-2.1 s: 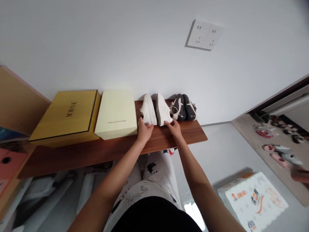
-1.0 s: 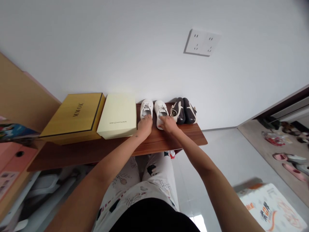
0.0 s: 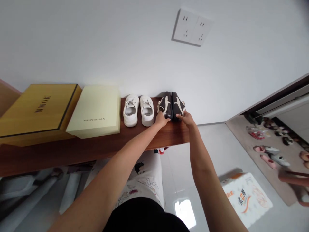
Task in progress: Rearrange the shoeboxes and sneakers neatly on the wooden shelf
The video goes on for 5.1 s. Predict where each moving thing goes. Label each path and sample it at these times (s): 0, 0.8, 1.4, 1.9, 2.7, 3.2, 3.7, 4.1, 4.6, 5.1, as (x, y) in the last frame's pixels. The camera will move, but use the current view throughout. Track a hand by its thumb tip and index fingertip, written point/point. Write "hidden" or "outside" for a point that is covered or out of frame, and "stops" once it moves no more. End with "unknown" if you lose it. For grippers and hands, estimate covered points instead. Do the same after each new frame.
yellow MMOK shoebox: (40, 113) (40, 113) (40, 113) (40, 113) (10, 113) (30, 120) (47, 113) (40, 112) stops
left hand: (171, 120)/(165, 112) (171, 119)/(172, 116) (171, 120)/(174, 114) (109, 151)/(107, 157) (10, 135)/outside (44, 151)/(49, 150) (56, 144)/(56, 145) (128, 130)/(127, 122) (128, 116)/(129, 117) (139, 130)/(128, 122)
right hand: (175, 114)/(178, 114) (175, 119)/(176, 114) (175, 115)/(176, 110) (142, 157)/(142, 154) (91, 124)/(101, 125) (87, 144)/(84, 142) (93, 142)/(89, 139) (142, 119)/(150, 113) (153, 116)/(154, 114) (153, 123)/(155, 123)

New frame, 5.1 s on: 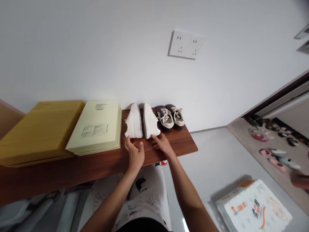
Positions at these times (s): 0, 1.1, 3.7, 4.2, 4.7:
yellow MMOK shoebox: (43, 131) (43, 131) (32, 133) (29, 130) (39, 129)
left hand: (140, 143)/(129, 136) (169, 131)/(163, 124) outside unknown
right hand: (154, 135)/(156, 134) (186, 121)/(188, 123) (41, 150)/(72, 138) (20, 149)/(52, 140) (10, 146)/(55, 133)

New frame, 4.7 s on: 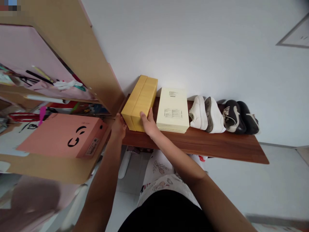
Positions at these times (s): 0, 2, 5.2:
left hand: (120, 113)/(126, 115) (154, 132)/(153, 129) (199, 135)/(193, 127)
right hand: (141, 111)/(150, 107) (189, 121)/(188, 118) (221, 129)/(223, 125)

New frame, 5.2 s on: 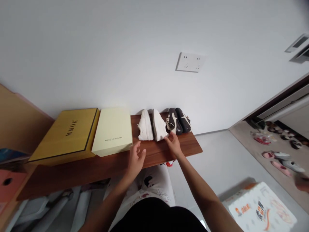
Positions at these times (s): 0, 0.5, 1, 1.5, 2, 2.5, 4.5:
left hand: (144, 149)/(139, 142) (152, 138)/(145, 132) (148, 139)/(147, 131) (148, 138)/(147, 131) (172, 134)/(170, 128) (176, 133)/(175, 128) (142, 204)/(143, 201)
right hand: (163, 137)/(168, 131) (159, 137)/(160, 132) (157, 137)/(157, 132) (155, 137)/(154, 132) (185, 123)/(187, 120) (183, 125)/(186, 124) (178, 160)/(179, 157)

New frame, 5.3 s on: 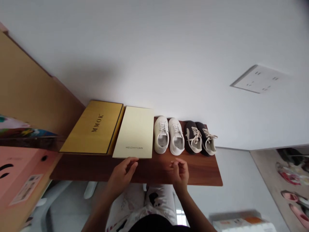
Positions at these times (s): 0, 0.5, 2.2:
cream shoebox: (135, 132) (135, 132) (141, 136)
left hand: (136, 164)/(138, 162) (131, 147)/(133, 149) unknown
right hand: (176, 164)/(176, 161) (174, 139)/(173, 139) (140, 158)/(149, 156)

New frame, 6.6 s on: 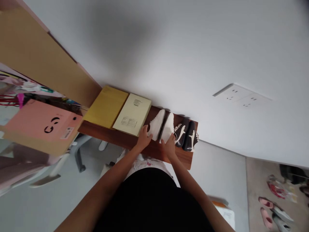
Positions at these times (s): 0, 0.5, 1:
right hand: (163, 139)/(170, 132) (135, 131)/(140, 127) (133, 133)/(142, 130)

